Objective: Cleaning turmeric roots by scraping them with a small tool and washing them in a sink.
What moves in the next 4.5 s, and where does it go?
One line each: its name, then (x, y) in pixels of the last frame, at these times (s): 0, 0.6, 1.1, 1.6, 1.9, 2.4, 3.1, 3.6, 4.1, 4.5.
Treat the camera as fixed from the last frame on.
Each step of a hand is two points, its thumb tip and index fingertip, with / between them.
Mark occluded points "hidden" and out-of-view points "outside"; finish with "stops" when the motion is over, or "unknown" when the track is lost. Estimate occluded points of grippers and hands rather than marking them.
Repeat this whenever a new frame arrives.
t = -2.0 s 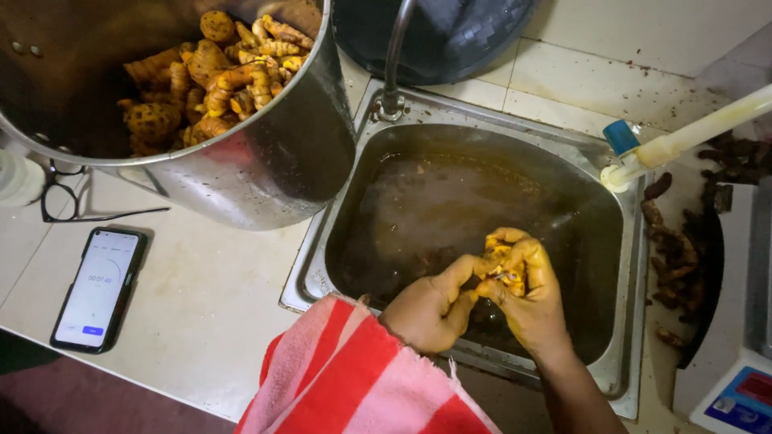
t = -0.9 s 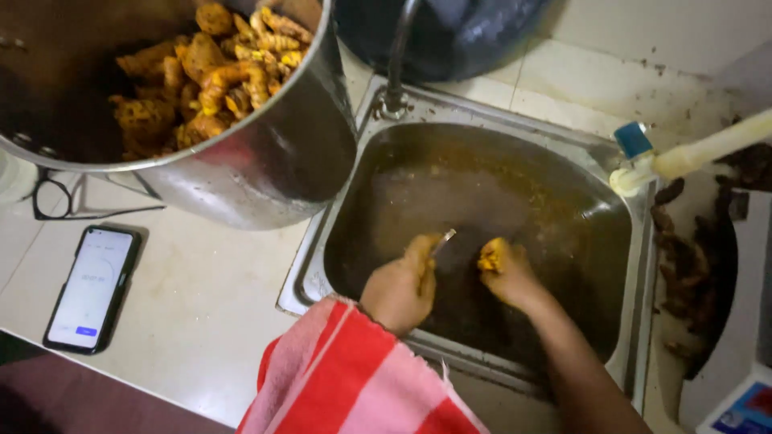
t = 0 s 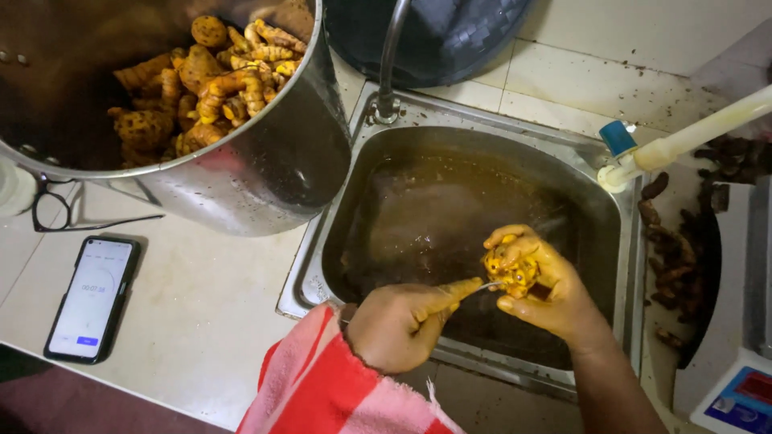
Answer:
knobby turmeric root: (513, 268) (500, 298) (500, 305) (494, 306) (485, 299) (485, 302) (515, 280) (498, 285) (485, 285) (475, 290)
long bent metal wire tool: (485, 286) (481, 304) (488, 307) (480, 311) (474, 306) (462, 307) (445, 308) (463, 296) (463, 282) (453, 282)
left hand: (446, 311)/(477, 284) (438, 326)/(474, 297) (452, 326)/(468, 316) (449, 331)/(462, 324) (445, 324)/(453, 319) (455, 330)/(456, 331) (422, 324)/(442, 314) (448, 309)/(462, 261) (442, 307)/(463, 273) (450, 288)/(453, 263)
right hand: (499, 301)/(505, 268) (479, 325)/(468, 297) (484, 329)/(459, 299) (469, 331)/(450, 296) (462, 327)/(445, 286) (463, 341)/(445, 291) (492, 308)/(500, 266) (474, 307)/(485, 273) (463, 292)/(471, 268) (460, 299)/(469, 272)

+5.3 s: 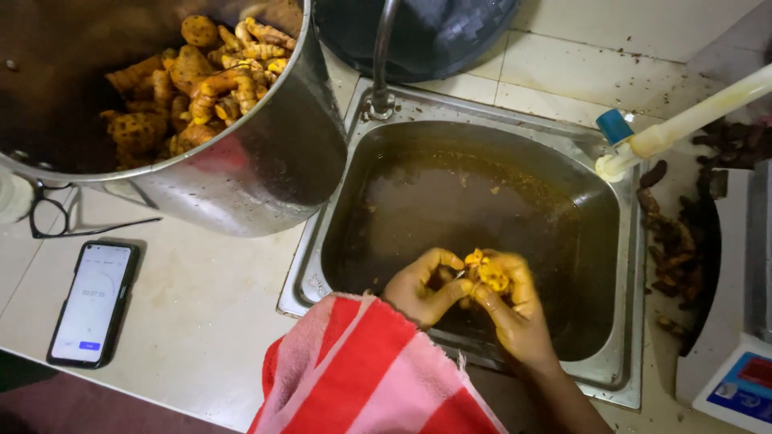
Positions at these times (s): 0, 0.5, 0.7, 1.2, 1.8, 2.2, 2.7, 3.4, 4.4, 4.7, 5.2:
knobby turmeric root: (487, 274) (480, 284) (478, 284) (485, 290) (503, 293) (485, 284) (501, 271) (510, 266) (496, 256) (494, 259) (496, 263)
long bent metal wire tool: (458, 276) (438, 268) (443, 274) (466, 281) (487, 285) hidden hidden (217, 318) (247, 311) stops
left hand: (468, 284)/(461, 271) (455, 274)/(467, 264) (460, 278)/(471, 259) (500, 315)/(472, 270) (512, 319)/(495, 267) (408, 250)/(417, 245) (340, 259)/(344, 241) (341, 264)/(326, 234) (446, 250)/(441, 252) (441, 252)/(441, 249) (448, 258)/(441, 238)
right hand: (481, 290)/(489, 270) (460, 308)/(474, 264) (463, 301)/(475, 260) (520, 274)/(483, 271) (542, 271)/(505, 277) (511, 277)/(484, 261) (510, 263)/(506, 257) (523, 249)/(522, 250) (504, 234)/(494, 243) (487, 249)/(491, 241) (512, 234)/(484, 244)

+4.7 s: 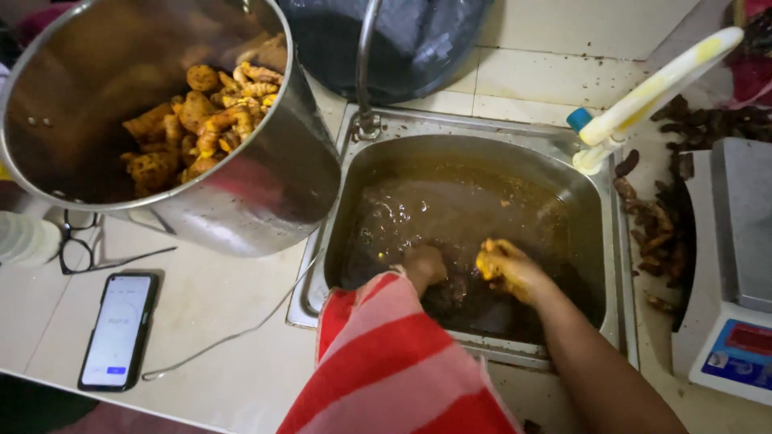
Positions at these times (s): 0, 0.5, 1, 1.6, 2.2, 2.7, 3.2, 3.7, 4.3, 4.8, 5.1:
knobby turmeric root: (489, 264) (491, 268) (470, 263) (485, 263) (479, 256) (467, 261) (470, 260) (466, 264) (476, 258) (479, 254) (488, 255)
left hand: (438, 264)/(439, 261) (445, 268)/(437, 250) (453, 235)/(444, 226) (484, 250)/(475, 232) (400, 266)/(394, 261) (471, 242)/(458, 235) (473, 249)/(460, 232) (452, 240)/(438, 228) (474, 240)/(470, 229) (418, 258)/(404, 220) (485, 250)/(473, 231)
right hand: (480, 255)/(484, 247) (502, 238)/(477, 251) (468, 243)/(463, 250) (471, 240)/(465, 249) (484, 227)/(473, 247) (465, 231)/(455, 249) (476, 245)/(469, 257) (474, 244)/(465, 251) (474, 236)/(471, 238) (491, 235)/(479, 235) (495, 237)/(482, 239)

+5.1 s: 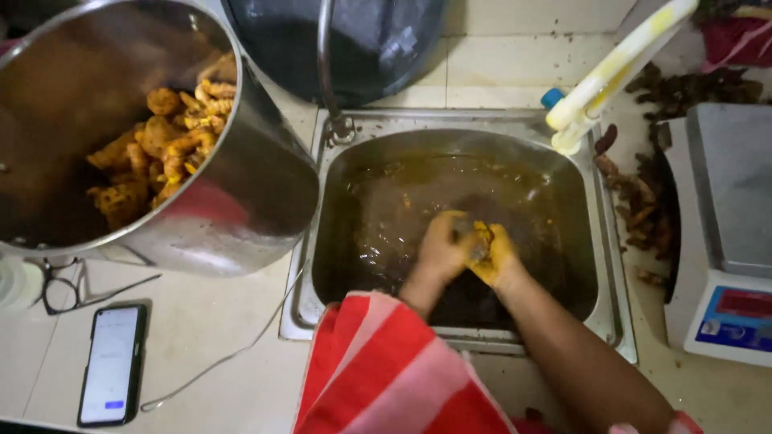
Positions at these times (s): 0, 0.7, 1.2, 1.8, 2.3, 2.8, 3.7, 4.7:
knobby turmeric root: (480, 241) (472, 244) (457, 246) (473, 240) (477, 249) (469, 239) (474, 240) (461, 243)
steel wool scrubber: (463, 231) hidden hidden hidden hidden hidden (433, 226) hidden
left hand: (474, 237)/(462, 220) (431, 245)/(403, 206) (411, 231)/(402, 213) (426, 266)/(420, 234) (476, 239)/(469, 226) (471, 230)/(459, 224) (454, 236)/(443, 213) (408, 242)/(381, 222)
right hand: (485, 223)/(472, 226) (478, 225)/(470, 229) (465, 231)/(460, 233) (483, 224)/(477, 217) (474, 219)/(463, 231) (467, 227)/(457, 236) (483, 216)/(468, 227) (474, 215)/(451, 225)

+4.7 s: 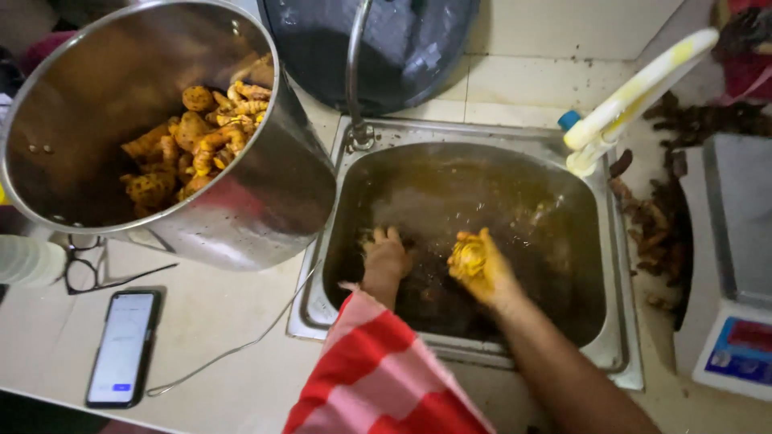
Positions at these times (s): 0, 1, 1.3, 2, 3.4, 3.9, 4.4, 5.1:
knobby turmeric root: (468, 257) (480, 255) (471, 248) (475, 256) (484, 249) (486, 256) (492, 248) (484, 247)
steel wool scrubber: hidden hidden hidden (468, 227) (418, 236) (471, 217) (457, 239) (454, 236)
left hand: (416, 252)/(390, 230) (482, 239)/(462, 235) (437, 219)/(418, 215) (474, 235)/(458, 225) (434, 244)/(413, 238) (480, 227)/(458, 217) (463, 226)/(450, 225) (455, 223)/(443, 219)
right hand: (482, 230)/(460, 238) (485, 240)/(469, 244) (484, 229)/(465, 236) (478, 233)/(463, 253) (504, 221)/(478, 240) (492, 235)/(480, 242) (522, 227)/(482, 238) (498, 227)/(478, 235)

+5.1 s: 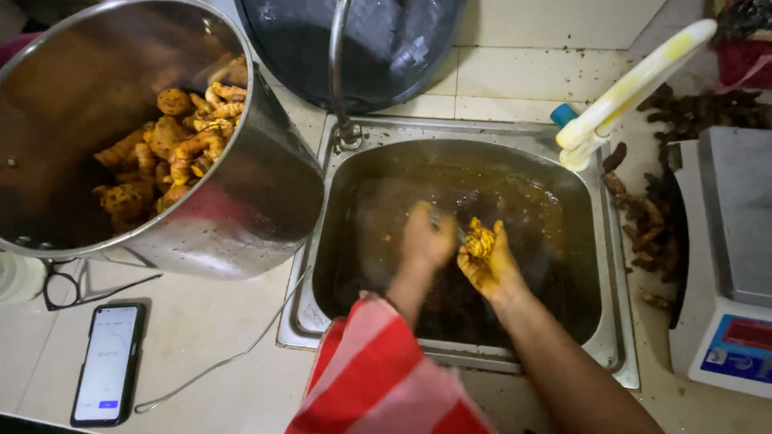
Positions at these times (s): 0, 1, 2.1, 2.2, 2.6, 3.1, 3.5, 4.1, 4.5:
knobby turmeric root: (479, 241) (500, 257) (485, 270) (483, 271) (497, 251) (496, 248) (496, 245) (493, 256) (490, 257)
steel wool scrubber: (449, 231) (502, 249) (489, 247) (477, 238) (485, 236) (497, 233) (493, 231) (488, 229) (483, 228)
left hand: (450, 218)/(437, 214) (514, 258)/(487, 230) (496, 243)/(476, 234) (487, 232)/(466, 229) (446, 244)/(433, 239) (505, 245)/(482, 234) (398, 255)/(390, 232) (495, 235)/(474, 222) (491, 224)/(472, 217)
right hand: (493, 221)/(473, 229) (493, 225)/(476, 235) (484, 229)/(472, 238) (481, 229)/(470, 239) (499, 223)/(495, 230) (495, 243)/(486, 218) (513, 217)/(500, 233) (498, 224)/(485, 234) (487, 215)/(473, 226)

